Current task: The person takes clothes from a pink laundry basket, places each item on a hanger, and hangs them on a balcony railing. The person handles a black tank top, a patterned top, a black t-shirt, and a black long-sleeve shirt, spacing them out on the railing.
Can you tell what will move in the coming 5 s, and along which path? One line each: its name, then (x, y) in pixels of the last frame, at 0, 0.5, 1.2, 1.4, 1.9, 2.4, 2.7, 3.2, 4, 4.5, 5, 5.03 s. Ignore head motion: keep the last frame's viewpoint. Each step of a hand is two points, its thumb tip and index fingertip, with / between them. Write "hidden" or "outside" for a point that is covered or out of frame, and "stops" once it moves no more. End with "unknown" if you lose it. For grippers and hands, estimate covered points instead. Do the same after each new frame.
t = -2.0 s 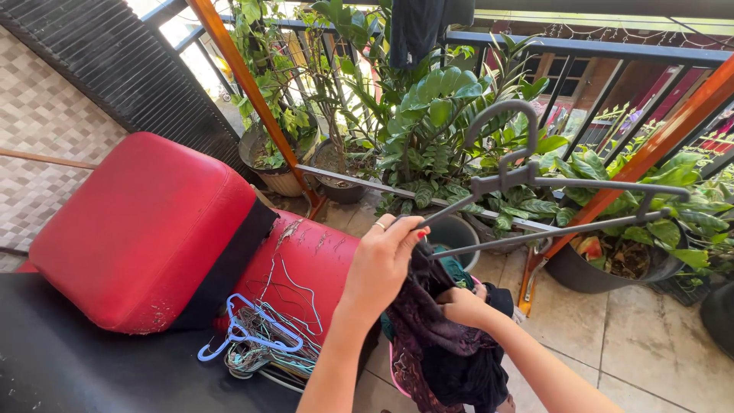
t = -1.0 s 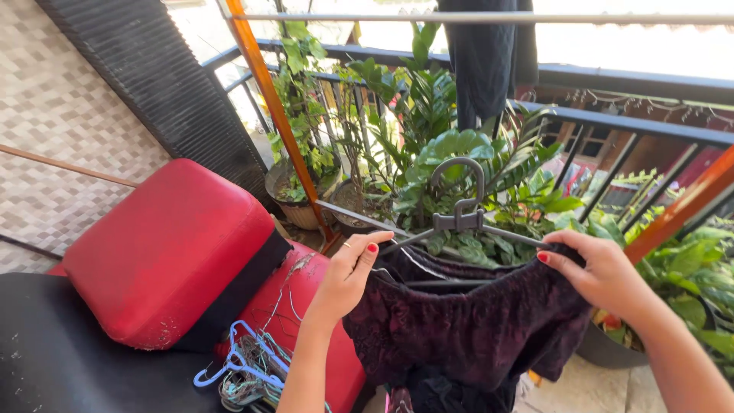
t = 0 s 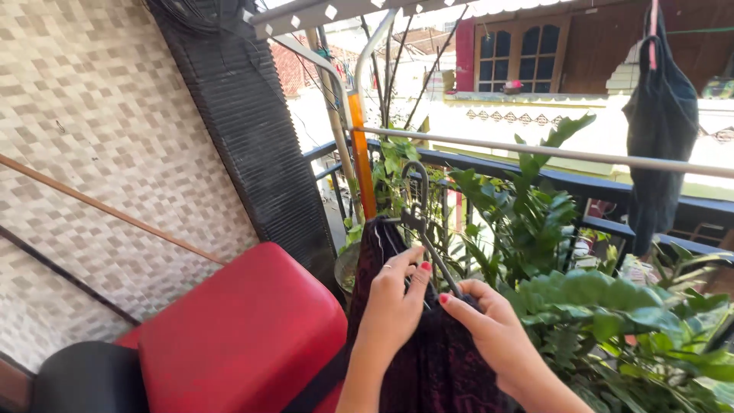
maroon patterned drawstring shorts: (424, 350) (327, 238) (275, 169) (279, 163) (275, 169) (261, 166) (278, 176) (319, 184) (311, 202) stops
dark gray plastic hanger: (417, 235) (281, 126) (236, 43) (244, 47) (248, 48) (237, 51) (247, 62) (266, 67) (262, 85) (262, 85) hidden hidden
left hand: (427, 266)/(423, 248) (275, 177)/(269, 160) (208, 95)/(212, 87) (216, 92)/(221, 84) (203, 87)/(211, 80) (176, 98)/(182, 88) (188, 113)/(193, 106) (220, 131)/(224, 122) (251, 140)/(241, 127) (287, 201)/(286, 188) (387, 399)/(380, 371) outside/(374, 387)
right hand: (444, 299)/(452, 302) (268, 141)/(283, 152) (211, 69)/(235, 76) (217, 69)/(239, 75) (206, 60)/(227, 68) (192, 72)/(202, 79) (211, 92)/(221, 96) (240, 105)/(250, 107) (264, 121)/(272, 122) (342, 176)/(342, 181) (498, 373)/(480, 369) (495, 385)/(478, 381)

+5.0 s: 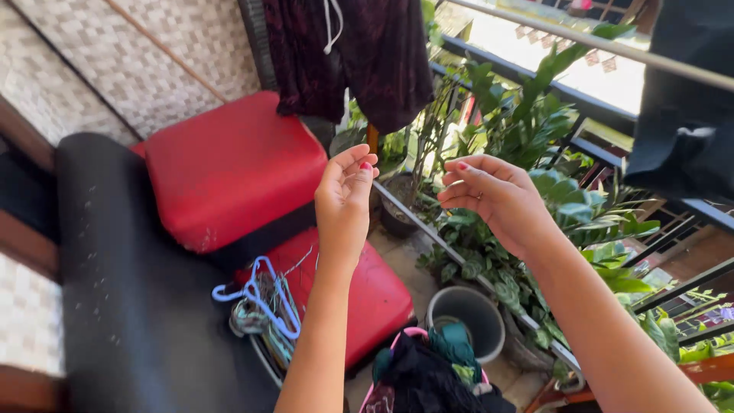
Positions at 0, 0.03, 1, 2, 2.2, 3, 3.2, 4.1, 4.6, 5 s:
teal wire hanger: hidden hidden (316, 284) (316, 284) (316, 284) (309, 282) (309, 277) (499, 394) (514, 406) (498, 362)
black t-shirt: (430, 379) (430, 379) (430, 379) (430, 379) (430, 379) (430, 379) (430, 379) (430, 379) outside (439, 384)
left hand: (366, 164)/(365, 149) (358, 176)/(357, 160) (279, 306)/(281, 299) (292, 331)/(286, 329) (291, 336)/(284, 335) (295, 321)/(293, 316) (300, 305)/(300, 303) (449, 370)/(446, 362) outside/(444, 403) (423, 353)/(420, 338)
right hand: (459, 166)/(445, 169) (453, 176)/(440, 178) (316, 300)/(314, 298) (302, 320)/(299, 312) (315, 318)/(322, 309) (324, 300)/(324, 300) (322, 308)/(321, 305) outside outside (467, 412)/(472, 399)

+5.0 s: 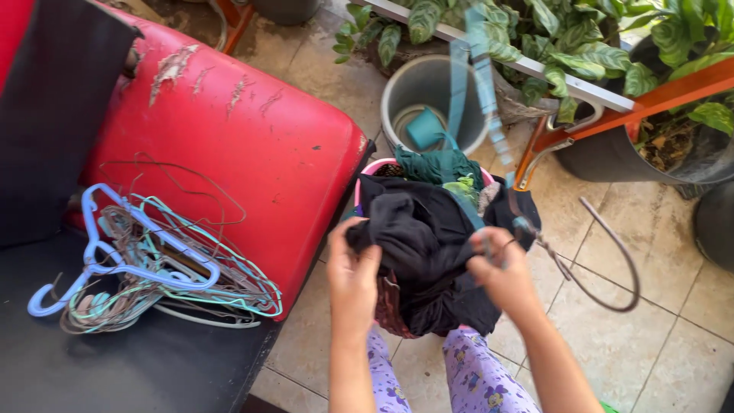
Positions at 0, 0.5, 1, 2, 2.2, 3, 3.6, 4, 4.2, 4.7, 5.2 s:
teal wire hanger: (493, 166) (649, 124) (594, 218) outside hidden outside hidden hidden hidden hidden hidden
black t-shirt: (419, 247) (438, 264) (516, 307) outside outside (472, 385) hidden hidden hidden hidden hidden
left hand: (378, 244)/(363, 221) (336, 237)/(327, 218) (285, 242)/(344, 246) unknown
right hand: (470, 262)/(471, 242) (531, 269)/(550, 238) (724, 363)/(682, 308) unknown

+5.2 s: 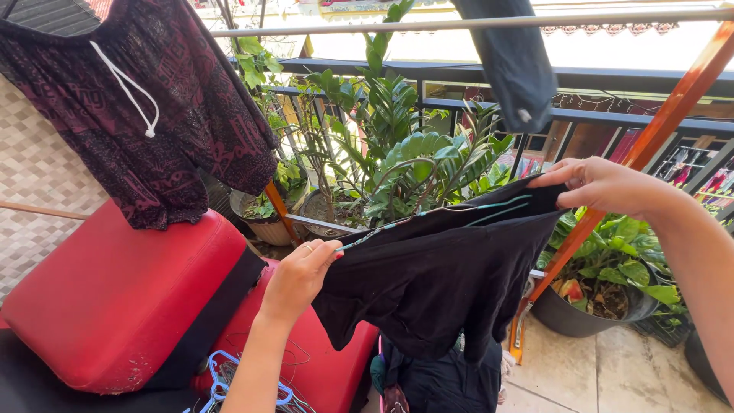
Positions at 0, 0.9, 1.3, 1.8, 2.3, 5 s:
teal wire hanger: (436, 218) (407, 241) (433, 188) (403, 171) (249, 85) outside
black t-shirt: (436, 281) (428, 309) (447, 279) (429, 257) (308, 181) (164, 114)
left hand: (336, 257)/(340, 248) (329, 237)/(337, 225) (366, 195)/(361, 194) (304, 159)/(307, 158) (227, 125)/(217, 112) (153, 196)/(151, 180)
right hand: (563, 202)/(526, 187) (483, 239)/(464, 237) (496, 183)/(484, 169) (507, 183)/(472, 173) (294, 123)/(279, 103) (70, 22)/(73, 10)

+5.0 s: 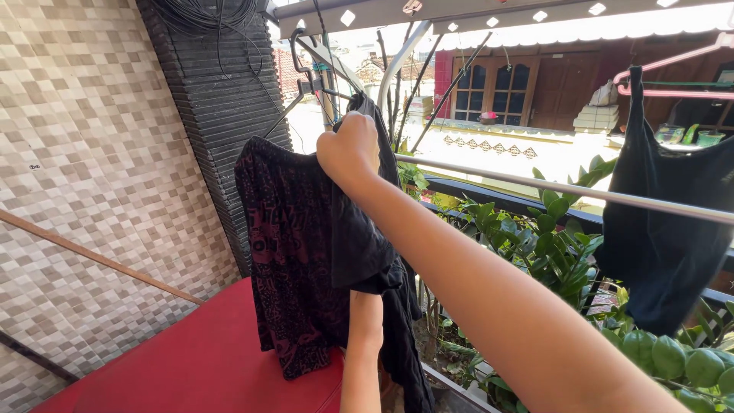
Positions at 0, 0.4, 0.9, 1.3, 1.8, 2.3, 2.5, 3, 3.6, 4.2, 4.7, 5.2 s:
black t-shirt: (373, 252) (363, 252) (365, 223) (360, 268) (360, 268) (360, 268) (360, 268) hidden hidden hidden hidden hidden
left hand: (341, 380)/(338, 346) (370, 298)/(367, 275) (349, 285)/(349, 261) (470, 347)/(460, 308) outside outside outside outside outside outside outside outside
right hand: (339, 146)/(340, 131) (333, 161)/(341, 142) (348, 212)/(365, 177) (500, 297)/(492, 255) outside outside outside outside outside outside outside outside

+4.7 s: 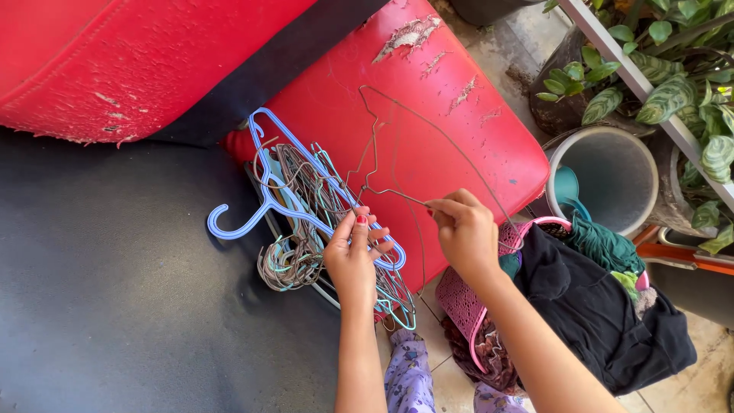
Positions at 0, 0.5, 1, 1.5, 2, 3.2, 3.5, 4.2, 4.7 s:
brown wire hanger: (413, 166) (430, 170) (433, 169) (435, 170) (488, 220) outside outside outside outside
thin gray wire hanger: (367, 201) (362, 179) (350, 171) (312, 176) hidden hidden hidden hidden hidden
black long-sleeve shirt: (602, 315) (602, 315) (602, 315) (602, 315) (602, 315) (602, 315) (608, 326) outside outside
left hand: (360, 221)/(365, 209) (359, 217)/(358, 211) (341, 205)/(343, 209) (319, 204)/(320, 203) (395, 192)/(375, 189) (619, 375)/(628, 356) (638, 350)/(624, 341) outside outside
right hand: (435, 212)/(427, 207) (444, 211)/(437, 208) (448, 212)/(441, 210) (489, 215)/(486, 209) (547, 272)/(542, 265) outside/(695, 411) outside/(687, 407) outside outside

